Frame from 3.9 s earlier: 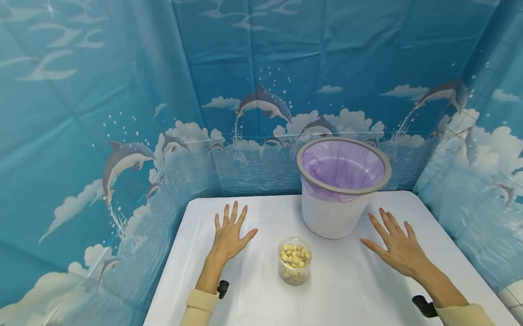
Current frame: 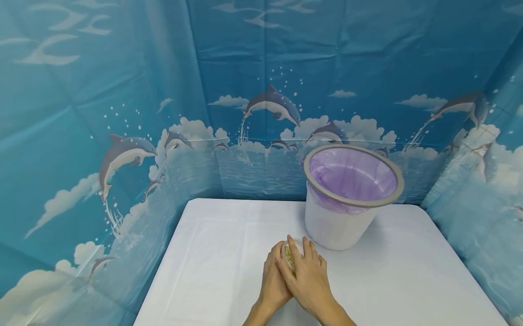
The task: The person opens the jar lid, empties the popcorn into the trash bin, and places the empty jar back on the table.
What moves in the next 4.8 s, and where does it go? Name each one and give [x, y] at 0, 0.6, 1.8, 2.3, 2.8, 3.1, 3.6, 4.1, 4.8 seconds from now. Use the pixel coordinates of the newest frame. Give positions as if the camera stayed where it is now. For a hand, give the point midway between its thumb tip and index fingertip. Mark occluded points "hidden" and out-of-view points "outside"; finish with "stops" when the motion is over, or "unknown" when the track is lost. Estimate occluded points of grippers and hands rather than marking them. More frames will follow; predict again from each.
clear plastic jar: [288, 263] [288, 264] [274, 278] [272, 275] [262, 250] [265, 190] [300, 149] [306, 138] [308, 137]
clear round jar lid: [292, 254] [291, 256] hidden [364, 297] stops
yellow popcorn: [288, 258] [287, 260] [275, 272] [273, 268] [262, 243] [266, 186] [303, 150] [311, 148] [319, 152]
left hand: [301, 258] [300, 260] [289, 270] [285, 265] [273, 239] [277, 185] [317, 149] [330, 147] [338, 139]

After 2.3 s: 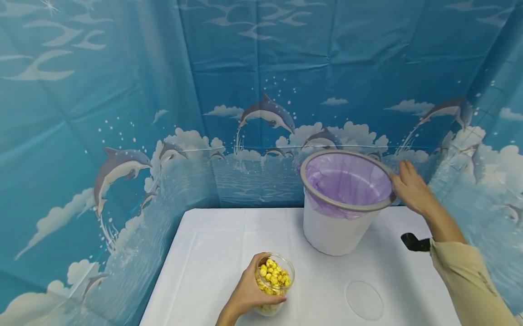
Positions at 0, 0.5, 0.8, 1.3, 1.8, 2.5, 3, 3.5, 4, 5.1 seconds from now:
clear plastic jar: [273, 283] [262, 258] [262, 197] [295, 155] [300, 145] [302, 143] [309, 137] [315, 134] [313, 136] [289, 160]
yellow popcorn: [274, 276] [262, 251] [263, 193] [299, 156] [306, 154] [314, 158] [324, 177] hidden hidden hidden
left hand: [286, 272] [273, 246] [275, 192] [313, 154] [325, 152] [333, 144] [338, 145] [344, 149] [343, 153] [297, 161]
right hand: [405, 168] [388, 172] [388, 172] [390, 175] [390, 176] unknown

